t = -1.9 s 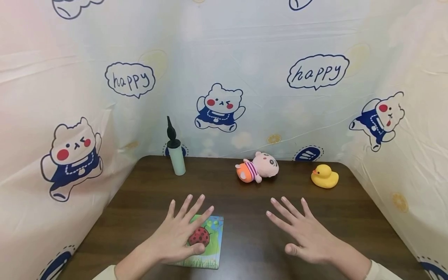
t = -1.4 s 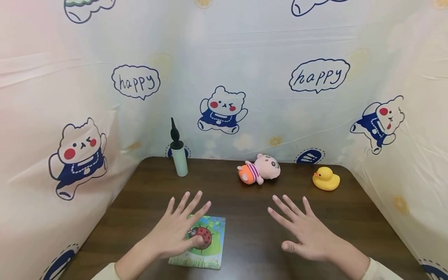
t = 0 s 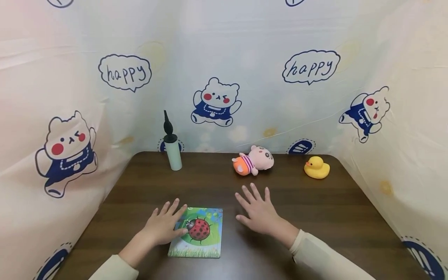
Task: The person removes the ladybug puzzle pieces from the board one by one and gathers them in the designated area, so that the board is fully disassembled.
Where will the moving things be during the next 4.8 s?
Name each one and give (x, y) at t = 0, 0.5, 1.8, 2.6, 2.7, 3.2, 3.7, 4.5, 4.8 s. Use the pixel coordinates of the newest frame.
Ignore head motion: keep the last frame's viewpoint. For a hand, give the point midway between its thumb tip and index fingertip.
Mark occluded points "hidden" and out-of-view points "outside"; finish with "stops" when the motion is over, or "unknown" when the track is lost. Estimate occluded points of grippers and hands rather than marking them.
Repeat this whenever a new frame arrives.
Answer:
right hand: (229, 205) (213, 209) (212, 217) (217, 216) (215, 216) (215, 215) (215, 212) stops

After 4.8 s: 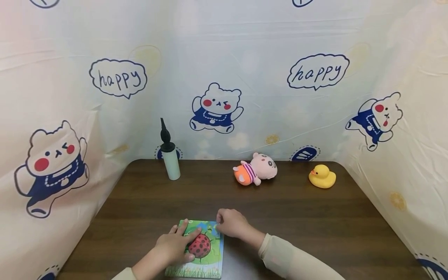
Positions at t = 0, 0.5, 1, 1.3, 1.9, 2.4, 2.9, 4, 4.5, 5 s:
blue corner puzzle piece: (214, 229) (214, 230) (214, 230) (214, 230) (216, 230) (225, 219) (277, 208) (312, 210) (315, 212) (314, 213)
right hand: (212, 227) (212, 228) (212, 228) (213, 228) (211, 228) (223, 214) (275, 204) (309, 206) (316, 207) (302, 198)

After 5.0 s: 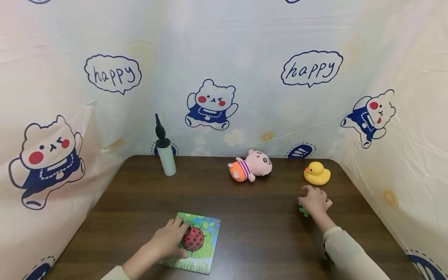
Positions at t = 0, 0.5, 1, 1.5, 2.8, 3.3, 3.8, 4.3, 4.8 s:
ladybug puzzle board: (192, 242) (192, 239) (195, 232) stops
left hand: (183, 241) (183, 239) (186, 233) stops
right hand: (295, 195) (261, 195) (232, 201) (209, 204) (198, 222) (200, 220) (199, 216) (200, 217) (200, 220)

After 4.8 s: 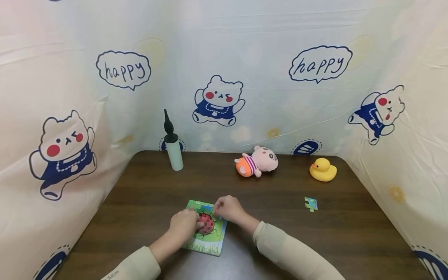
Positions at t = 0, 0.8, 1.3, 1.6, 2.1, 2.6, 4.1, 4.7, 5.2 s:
blue, green and red edge puzzle piece: (206, 208) (206, 208) (207, 207) (205, 208) (211, 201) (239, 193) (262, 193) (267, 194) (267, 194)
left hand: (193, 227) (194, 226) (193, 225) (193, 224) (193, 222) (192, 223) (193, 222) (185, 222) (183, 223)
right hand: (208, 214) (206, 210) (206, 209) (206, 211) (209, 204) (236, 192) (257, 190) (223, 200) (195, 212)

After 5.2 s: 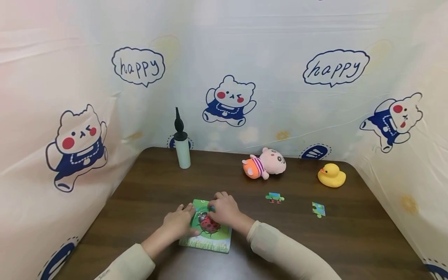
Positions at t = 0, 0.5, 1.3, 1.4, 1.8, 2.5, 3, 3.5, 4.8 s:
green corner puzzle piece: (199, 207) (199, 207) (200, 206) (200, 206) (200, 207) (205, 191) (233, 191) (246, 193) (247, 193)
right hand: (202, 211) (201, 211) (200, 202) (200, 200) (198, 205) (204, 189) (231, 186) (244, 190) (217, 217)

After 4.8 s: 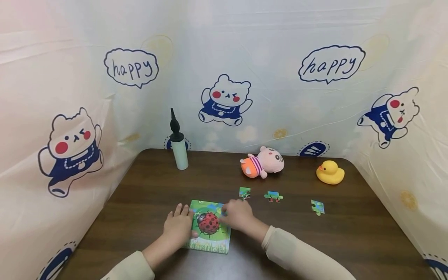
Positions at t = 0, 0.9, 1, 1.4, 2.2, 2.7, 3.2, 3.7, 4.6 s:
red and green puzzle piece: (221, 225) (221, 224) (221, 223) (223, 220) (229, 219) (274, 213) (309, 217) (318, 223) (318, 226)
left hand: (188, 224) (196, 228) (195, 229) (200, 229) (203, 234) (200, 231) (193, 233) (192, 231) (189, 231)
right hand: (215, 218) (214, 225) (215, 220) (219, 218) (223, 215) (268, 207) (308, 213) (317, 220) (317, 201)

